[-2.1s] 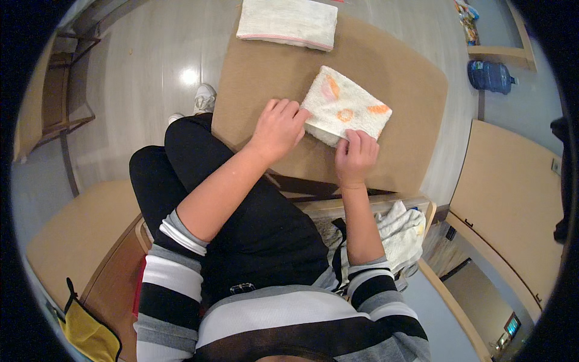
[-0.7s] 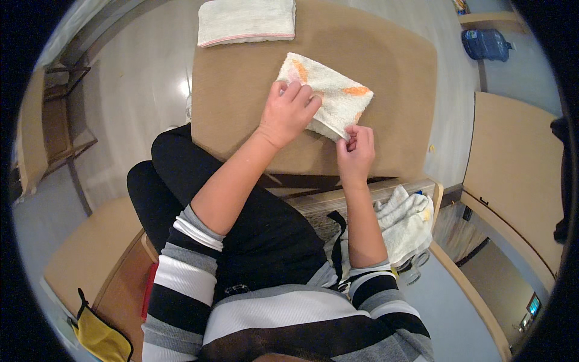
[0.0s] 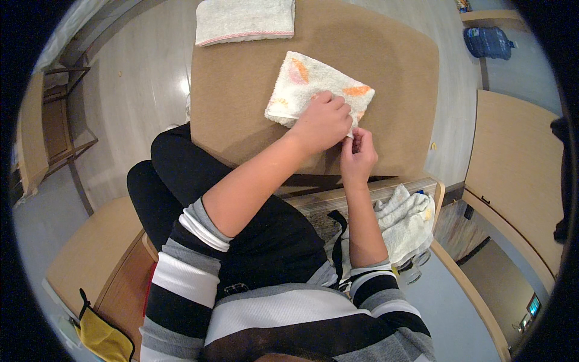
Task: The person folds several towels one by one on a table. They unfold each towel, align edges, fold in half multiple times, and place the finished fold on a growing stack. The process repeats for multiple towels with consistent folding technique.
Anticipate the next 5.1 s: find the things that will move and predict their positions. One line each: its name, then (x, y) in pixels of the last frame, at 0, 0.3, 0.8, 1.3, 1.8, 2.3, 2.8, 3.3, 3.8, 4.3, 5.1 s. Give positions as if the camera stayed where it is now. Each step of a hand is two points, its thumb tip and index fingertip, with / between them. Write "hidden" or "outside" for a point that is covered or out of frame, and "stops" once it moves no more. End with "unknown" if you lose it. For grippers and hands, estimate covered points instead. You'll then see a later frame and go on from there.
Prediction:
left hand: (339, 127)/(342, 119) (344, 123)/(344, 118) (322, 130)/(329, 120) (273, 119)/(279, 110) (289, 125)/(291, 120) (309, 122)/(318, 109) (321, 109)/(322, 103) (336, 122)/(341, 115) (309, 121)/(314, 114) (267, 111)/(268, 103) (266, 111)/(267, 105)
right hand: (348, 136)/(352, 131) (350, 142)/(354, 138) (336, 140)/(338, 128) (335, 138)/(338, 135) (342, 125)/(345, 118) (341, 135)/(344, 127) (346, 138)/(347, 134) (344, 137)/(350, 132) (344, 139)/(345, 131) (299, 126)/(298, 112) (284, 109)/(284, 99)

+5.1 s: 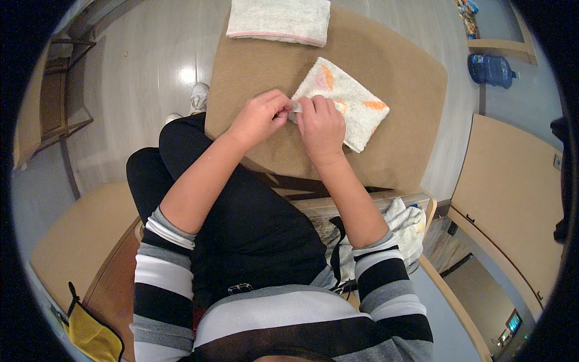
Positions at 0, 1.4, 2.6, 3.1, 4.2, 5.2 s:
left hand: (284, 113)/(287, 107) (317, 133)/(326, 123) (311, 113)/(317, 102) (310, 120)/(313, 114) (301, 126)/(307, 120) (317, 125)/(321, 90)
right hand: (301, 114)/(304, 104) (354, 148)/(355, 143) (329, 128)/(331, 124) (322, 120)/(329, 108) (347, 145)/(352, 141) (333, 137)/(357, 116)

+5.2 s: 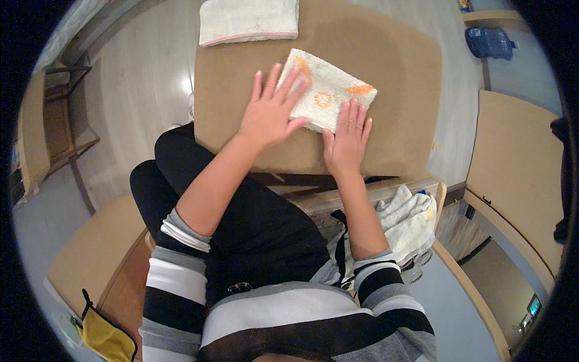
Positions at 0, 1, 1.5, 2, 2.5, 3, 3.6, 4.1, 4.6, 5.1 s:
white towel with orange pattern: (326, 92) (253, 8) (249, 13) stops
cream towel with yellow stripe: (407, 219) (407, 219) (407, 219) (407, 219) (407, 219) (402, 229) (427, 259) (390, 249) (308, 189) (261, 126)
left hand: (305, 118)/(304, 82) (222, 6)/(201, 6) (261, 44)/(257, 16) (275, 122)/(275, 88) (308, 183)/(321, 155) (351, 226)/(361, 206) (380, 262)/(402, 234) (374, 209)/(381, 181) (201, 127)/(233, 89) (165, 126)/(177, 108)
right hand: (325, 128)/(347, 104) (295, 5)/outside (288, 34)/(303, 14) (295, 111)/(306, 85) (319, 183)/(332, 163) (381, 209)/(383, 204) (391, 253)/(398, 234) (354, 250)/(384, 203) (375, 194)/(384, 182) (321, 167)/(327, 165)

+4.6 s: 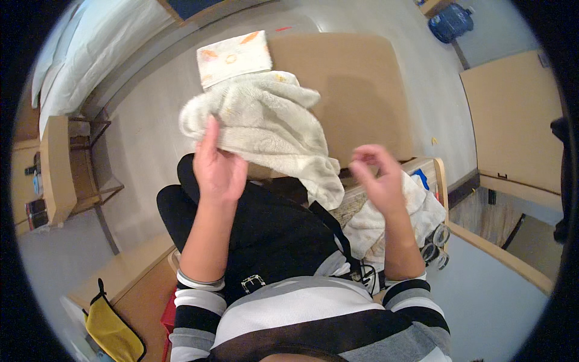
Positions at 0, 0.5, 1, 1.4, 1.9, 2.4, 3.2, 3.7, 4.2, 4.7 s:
cream towel with yellow stripe: (262, 124) (248, 125) (224, 85) (306, 115) (296, 113) (304, 124) (283, 119) (240, 128) (275, 108) (313, 115)
left hand: (206, 119)/(224, 98) (183, 141)/(192, 131) (139, 138)/(133, 118) (272, 171)/(275, 173) (243, 159)/(248, 143) (291, 169)/(293, 157) (243, 158)/(231, 150) (225, 146)/(207, 138) (272, 160)/(260, 144) (280, 140)/(262, 127)
right hand: (353, 164)/(357, 150) (313, 166)/(317, 162) (437, 78)/(441, 74) (412, 140)/(411, 129) (360, 114)/(366, 104) (398, 111)/(403, 106) (229, 128)/(221, 117) (210, 78)/(205, 74) (299, 42)/(289, 42) (333, 90)/(338, 85)

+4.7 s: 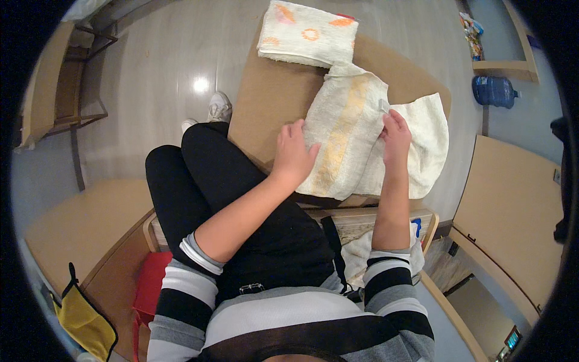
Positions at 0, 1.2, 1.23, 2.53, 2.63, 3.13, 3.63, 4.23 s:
cream towel with yellow stripe: (366, 140) (368, 141) (368, 142) (362, 138) (363, 134) (356, 114) (356, 117) (366, 118)
left hand: (317, 145)/(303, 122) (296, 83)/(304, 85) (292, 80)/(301, 81) (302, 90)/(301, 78) (302, 82)/(302, 72) (291, 41)/(276, 32) (296, 174)/(301, 163) (310, 166)/(319, 150)
right hand: (385, 116)/(388, 110) (369, 145)/(366, 140) (369, 141)/(366, 135) (351, 101)/(354, 91) (357, 99)/(361, 91) (381, 46)/(390, 41) (346, 136)/(350, 135) (369, 132)/(376, 126)

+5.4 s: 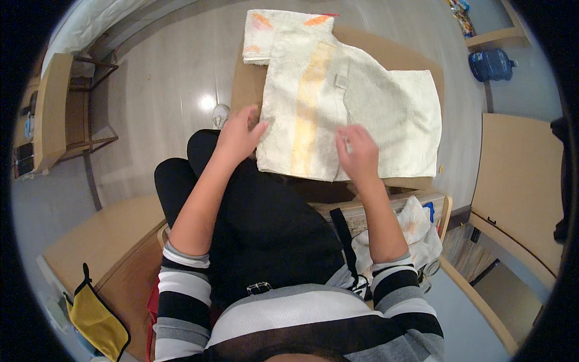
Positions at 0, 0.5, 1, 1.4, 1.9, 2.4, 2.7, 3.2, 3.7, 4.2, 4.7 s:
cream towel with yellow stripe: (342, 113) (340, 109) (341, 109) (338, 107) (341, 106) (341, 111) (347, 111) (332, 110) stops
left hand: (264, 124)/(254, 110) (282, 45)/(284, 29) (287, 39)/(286, 32) (282, 27)/(273, 21) (281, 45)/(270, 32) (346, 171)/(354, 165) (360, 172)/(365, 160) (358, 148)/(353, 136) (351, 168)/(351, 141) (345, 170)/(349, 149) (342, 162)/(338, 136)
right hand: (338, 135)/(341, 130) (344, 58)/(348, 54) (354, 45)/(354, 43) (349, 50)/(353, 40) (351, 140)/(351, 127) (424, 166)/(434, 166) (434, 159)/(437, 160) (357, 174)/(359, 165) (404, 79)/(400, 67) (409, 55)/(407, 48) (408, 79)/(413, 77)

